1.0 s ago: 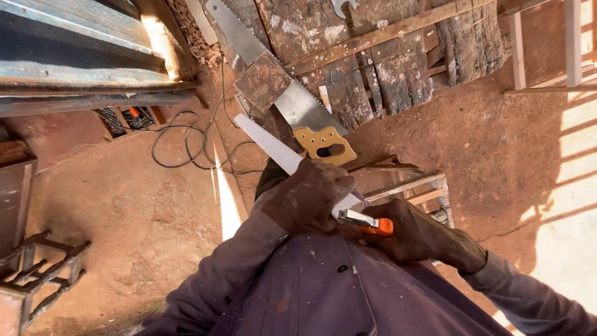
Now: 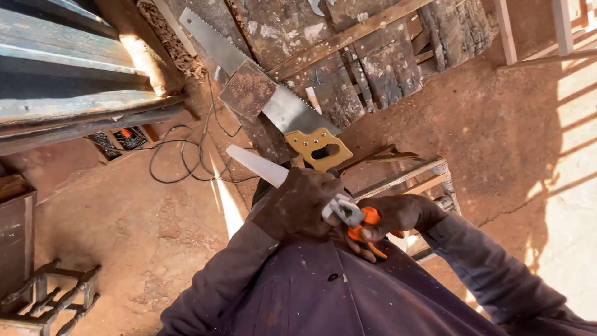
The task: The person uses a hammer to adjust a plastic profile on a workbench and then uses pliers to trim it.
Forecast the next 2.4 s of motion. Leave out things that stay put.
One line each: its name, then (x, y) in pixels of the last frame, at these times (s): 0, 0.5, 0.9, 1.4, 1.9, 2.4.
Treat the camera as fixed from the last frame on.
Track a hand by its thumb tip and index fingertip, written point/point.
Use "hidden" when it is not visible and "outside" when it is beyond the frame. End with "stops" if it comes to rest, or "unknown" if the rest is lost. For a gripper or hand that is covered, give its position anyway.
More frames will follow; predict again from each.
white plastic profile strip: (285, 179) (295, 182) (292, 178) (249, 181) (216, 229) (212, 228)
orange-handled pliers: (364, 223) (375, 239) (373, 231) (384, 181) (330, 105) (342, 120)
left hand: (336, 218)/(332, 200) (347, 239)/(351, 207) (339, 234)/(345, 201) (277, 187)/(258, 177) (273, 191)/(263, 187) (261, 184)/(252, 182)
right hand: (356, 247)/(357, 256) (367, 273)/(370, 245) (364, 249)/(364, 244) (372, 197)/(375, 181) (330, 118)/(337, 102) (345, 141)/(327, 124)

